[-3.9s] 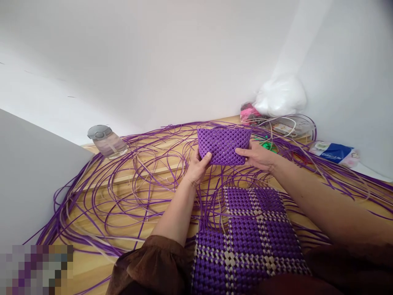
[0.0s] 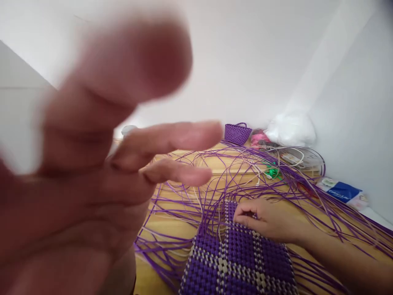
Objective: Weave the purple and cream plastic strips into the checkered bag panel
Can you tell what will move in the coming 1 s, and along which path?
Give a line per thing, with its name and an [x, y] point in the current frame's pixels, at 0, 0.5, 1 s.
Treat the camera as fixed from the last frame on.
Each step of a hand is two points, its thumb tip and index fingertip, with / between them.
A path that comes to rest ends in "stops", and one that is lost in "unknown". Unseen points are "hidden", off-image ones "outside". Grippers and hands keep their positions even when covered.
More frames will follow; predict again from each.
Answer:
right hand: [237, 220]/[237, 227] [225, 251]/[222, 255] [226, 252]/[223, 252]

